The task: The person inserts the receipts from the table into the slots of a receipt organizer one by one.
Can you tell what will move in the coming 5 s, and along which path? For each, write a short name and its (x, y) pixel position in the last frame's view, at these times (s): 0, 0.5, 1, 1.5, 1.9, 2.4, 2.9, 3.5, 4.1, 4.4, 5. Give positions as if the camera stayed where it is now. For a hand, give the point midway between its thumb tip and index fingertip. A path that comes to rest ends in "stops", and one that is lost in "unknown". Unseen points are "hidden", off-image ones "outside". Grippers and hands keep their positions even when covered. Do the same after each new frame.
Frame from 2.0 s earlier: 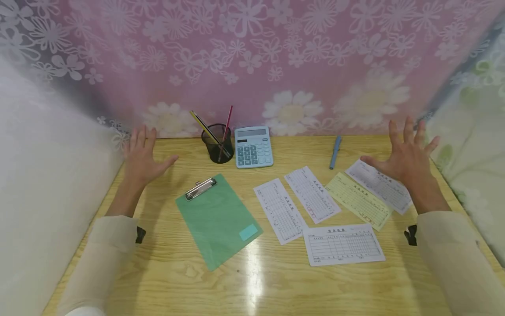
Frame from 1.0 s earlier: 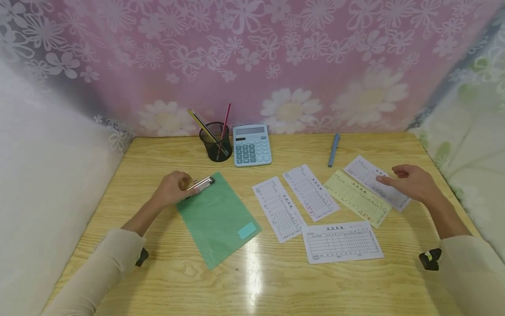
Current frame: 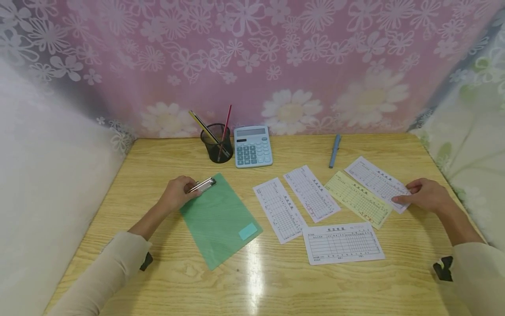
white receipt: (379, 183) (382, 184) (387, 182) (396, 177) (396, 163) (343, 150) (281, 167) (238, 199) (221, 200) (215, 202) (214, 202)
right hand: (406, 193) (408, 195) (410, 192) (422, 180) (419, 166) (373, 157) (313, 169) (269, 193) (253, 196) (248, 197) (246, 196)

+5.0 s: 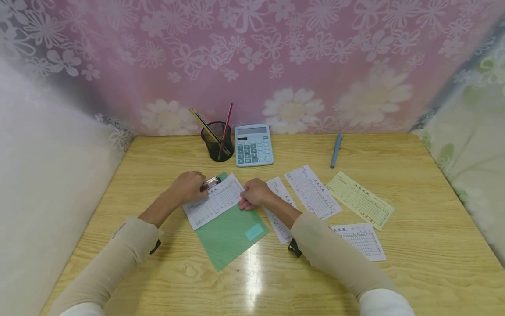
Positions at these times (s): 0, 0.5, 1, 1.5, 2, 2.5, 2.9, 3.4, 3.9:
right hand: (246, 196) (246, 196) (243, 194) (242, 194) (243, 194) (243, 194) (254, 197) (302, 190) (364, 193)

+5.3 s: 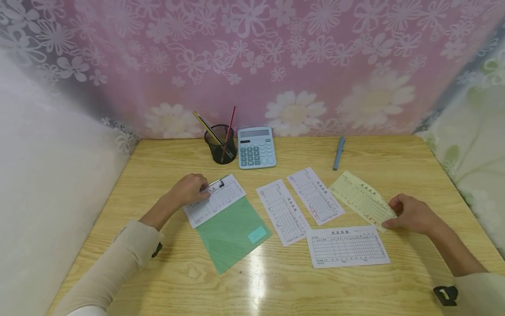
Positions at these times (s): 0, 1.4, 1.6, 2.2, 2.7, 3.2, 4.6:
yellow receipt: (364, 200) (373, 186) (375, 181) (336, 174) (282, 172) (241, 193) (217, 206)
right hand: (390, 216) (399, 204) (401, 197) (369, 178) (317, 172) (274, 189) (248, 199)

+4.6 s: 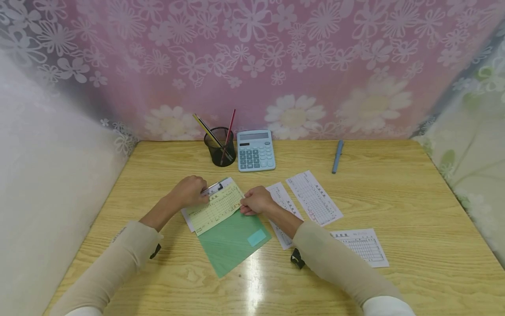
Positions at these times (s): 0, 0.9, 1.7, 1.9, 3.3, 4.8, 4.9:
right hand: (247, 202) (244, 199) (244, 196) (243, 196) (312, 183) (339, 209) (339, 209)

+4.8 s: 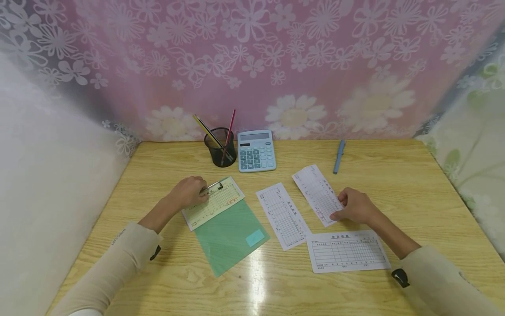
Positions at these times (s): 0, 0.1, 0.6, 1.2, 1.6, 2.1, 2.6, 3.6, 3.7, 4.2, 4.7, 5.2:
pale pink receipt: (319, 195) (318, 196) (326, 186) (323, 186) (323, 189) (320, 178) (294, 170) (232, 204) (231, 204) (219, 208) stops
right hand: (340, 210) (340, 209) (340, 201) (345, 188) (346, 190) (345, 182) (322, 179) (260, 199) (258, 199) (248, 202) (246, 199) (244, 198)

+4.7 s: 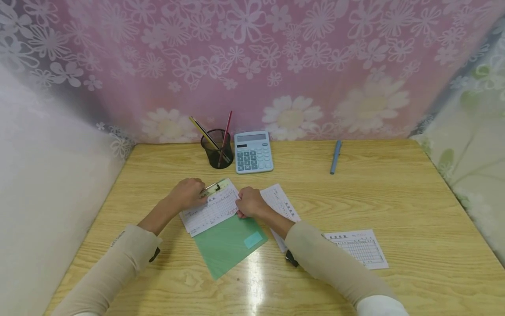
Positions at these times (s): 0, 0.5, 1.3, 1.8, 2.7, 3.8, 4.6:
right hand: (243, 201) (242, 200) (239, 197) (239, 196) (250, 195) (353, 227) (371, 244)

